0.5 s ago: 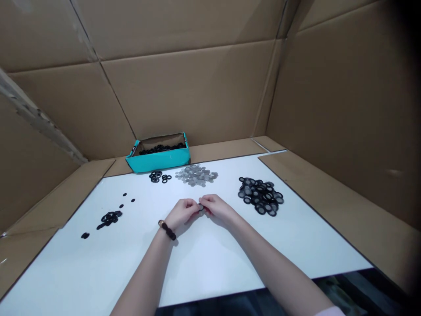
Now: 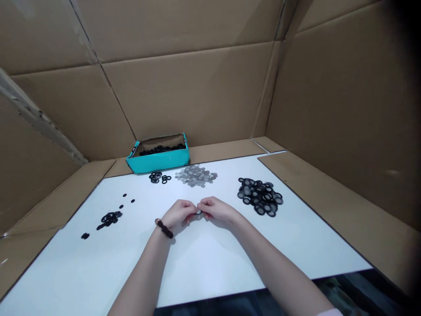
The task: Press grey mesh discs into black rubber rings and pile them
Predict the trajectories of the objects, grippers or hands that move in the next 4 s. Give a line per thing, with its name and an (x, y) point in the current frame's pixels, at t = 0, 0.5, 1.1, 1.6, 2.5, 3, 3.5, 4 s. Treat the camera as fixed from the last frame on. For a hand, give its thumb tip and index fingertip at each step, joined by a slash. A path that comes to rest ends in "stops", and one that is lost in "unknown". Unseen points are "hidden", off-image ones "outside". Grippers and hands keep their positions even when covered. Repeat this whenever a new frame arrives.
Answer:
black rubber ring with grey mesh disc: (199, 212) (198, 207) (193, 203) (199, 207) (198, 206) (195, 198) stops
left hand: (199, 210)/(193, 216) (197, 208)/(195, 212) (193, 205)/(192, 209) (198, 207)/(196, 210) (198, 206)/(194, 211) (195, 198)/(192, 202) (199, 201)/(196, 204) (198, 203)/(194, 206)
right hand: (197, 206)/(204, 213) (197, 205)/(202, 210) (194, 201)/(201, 209) (199, 202)/(205, 210) (197, 203)/(203, 210) (196, 198)/(200, 202) (199, 200)/(200, 200) (199, 205)/(193, 199)

